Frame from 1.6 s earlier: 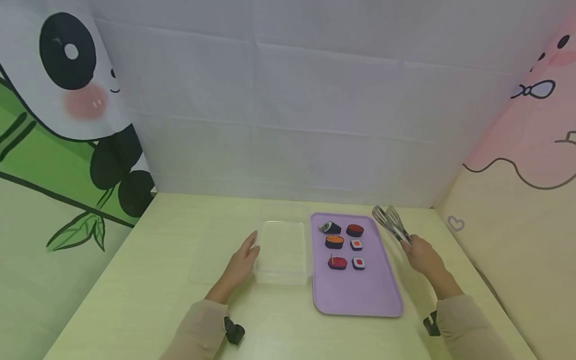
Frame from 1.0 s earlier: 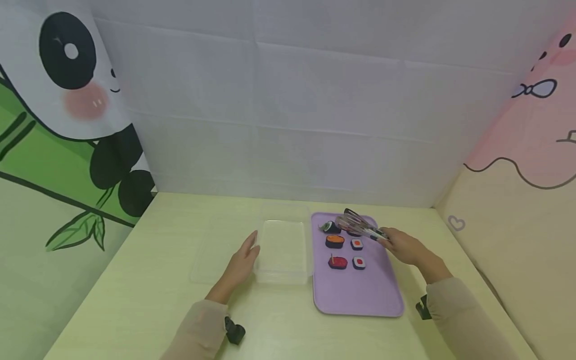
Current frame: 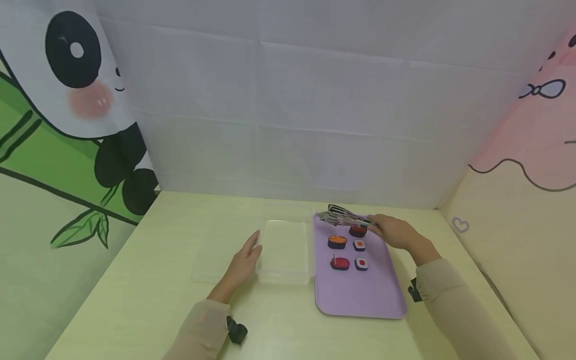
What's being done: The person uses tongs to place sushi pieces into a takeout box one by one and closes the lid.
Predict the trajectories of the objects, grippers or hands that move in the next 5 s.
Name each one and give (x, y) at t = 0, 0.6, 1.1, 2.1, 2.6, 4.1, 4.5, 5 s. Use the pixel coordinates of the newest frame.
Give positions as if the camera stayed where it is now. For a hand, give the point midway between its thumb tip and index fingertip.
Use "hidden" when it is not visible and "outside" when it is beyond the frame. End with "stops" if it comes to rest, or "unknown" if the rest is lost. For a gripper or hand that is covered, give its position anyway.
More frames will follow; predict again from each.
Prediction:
metal tongs: (360, 221) (326, 214) (308, 220) (320, 215) (371, 229) (333, 222) (308, 228) (304, 230)
green-tipped cone sushi roll: (328, 217) (295, 213) (279, 223) (276, 227) stops
orange-topped oval sushi: (337, 242) (337, 242) (337, 242) (337, 242) (337, 242) (301, 225) (280, 235) (276, 239)
right hand: (359, 224) (329, 215) (309, 220) (319, 217) (369, 230) (334, 223) (310, 230) (303, 232)

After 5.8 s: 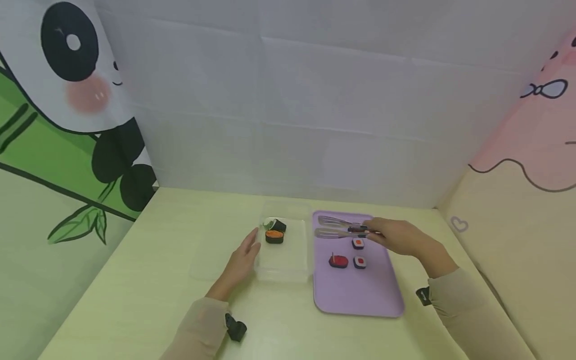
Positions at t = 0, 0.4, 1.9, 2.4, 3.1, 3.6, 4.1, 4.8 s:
metal tongs: (356, 230) (376, 252) (332, 237) (304, 237) (302, 239) (346, 223) (390, 226) (365, 214)
bright red-topped oval sushi: (338, 261) (338, 261) (298, 237) (275, 239) (275, 246) stops
dark red roe sushi: (356, 229) (356, 229) (356, 229) (356, 229) (356, 229) (356, 229) (356, 229) (334, 215)
right hand: (357, 233) (376, 253) (332, 238) (303, 238) (305, 242) (347, 226) (384, 226) (364, 215)

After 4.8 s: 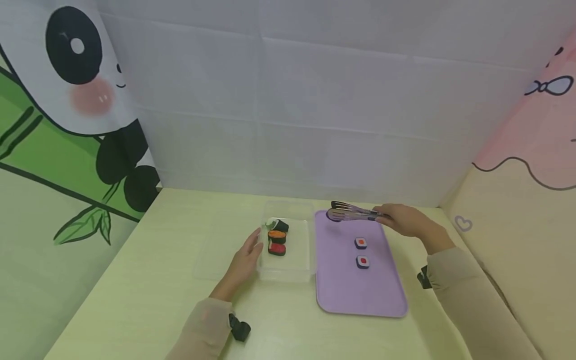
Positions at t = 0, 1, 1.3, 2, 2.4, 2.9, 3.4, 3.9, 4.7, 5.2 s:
metal tongs: (367, 214) (333, 214) (347, 212) (390, 233) (394, 241) (374, 226) (339, 214) (335, 214) (370, 224) (394, 255)
dark red roe sushi: (336, 215) (298, 240) stops
square maki with orange center: (361, 243) (361, 243) (361, 243) (361, 243) (361, 242) (342, 225) (307, 214) (304, 215) (298, 224) (298, 224)
right hand: (366, 215) (332, 214) (346, 212) (388, 235) (390, 242) (373, 227) (338, 214) (333, 213) (370, 225) (392, 254)

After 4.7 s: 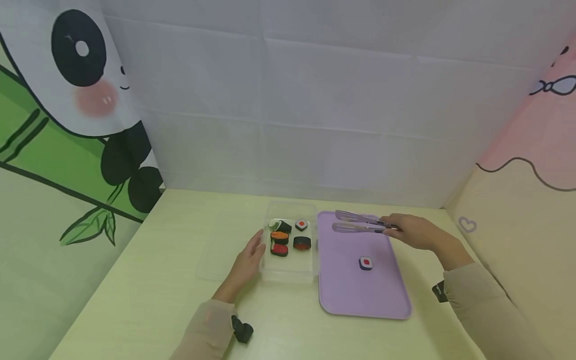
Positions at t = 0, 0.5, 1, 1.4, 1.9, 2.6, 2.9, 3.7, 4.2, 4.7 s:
metal tongs: (373, 225) (397, 255) (397, 259) (376, 244) (344, 240) (339, 244) (339, 245) (382, 218) (397, 227) (405, 239)
square maki with red center: (365, 263) (365, 263) (363, 259) (341, 241) (308, 242) (305, 247) (306, 262) stops
right hand: (373, 226) (395, 255) (394, 259) (375, 245) (344, 241) (339, 245) (340, 245) (376, 225) (389, 235) (398, 246)

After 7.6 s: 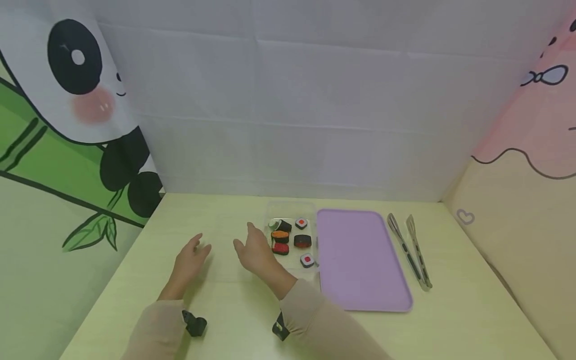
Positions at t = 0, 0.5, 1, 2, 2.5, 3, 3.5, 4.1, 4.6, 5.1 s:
clear plastic lid: (231, 248) (231, 248) (230, 247) (216, 254) (225, 244) (262, 230) (289, 225) (299, 211) (303, 204) (305, 206)
left hand: (198, 239) (202, 242) (206, 247) (187, 246) (194, 234) (234, 221) (258, 220) (263, 208) (266, 208) (264, 213)
right hand: (235, 231) (229, 242) (232, 249) (224, 249) (234, 235) (275, 223) (302, 221) (319, 212) (325, 214) (327, 216)

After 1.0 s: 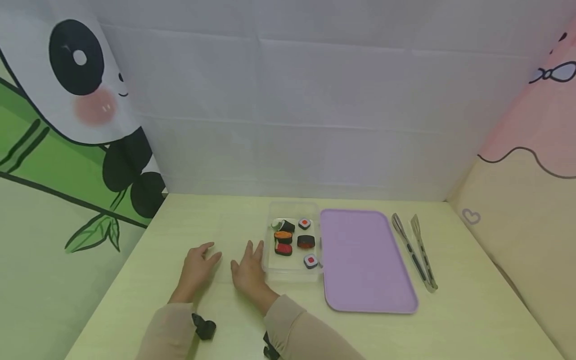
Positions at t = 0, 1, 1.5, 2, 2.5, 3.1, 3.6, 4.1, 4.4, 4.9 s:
clear plastic lid: (233, 248) (219, 255) (227, 245) (265, 231) (292, 225) (302, 211) (306, 205) (309, 207) (307, 210) (303, 212)
left hand: (208, 248) (190, 247) (197, 235) (236, 222) (261, 220) (266, 208) (269, 209) (267, 213) (264, 211) (264, 209)
right hand: (235, 250) (227, 250) (237, 236) (278, 223) (306, 221) (323, 212) (328, 214) (331, 217) (330, 217) (324, 206)

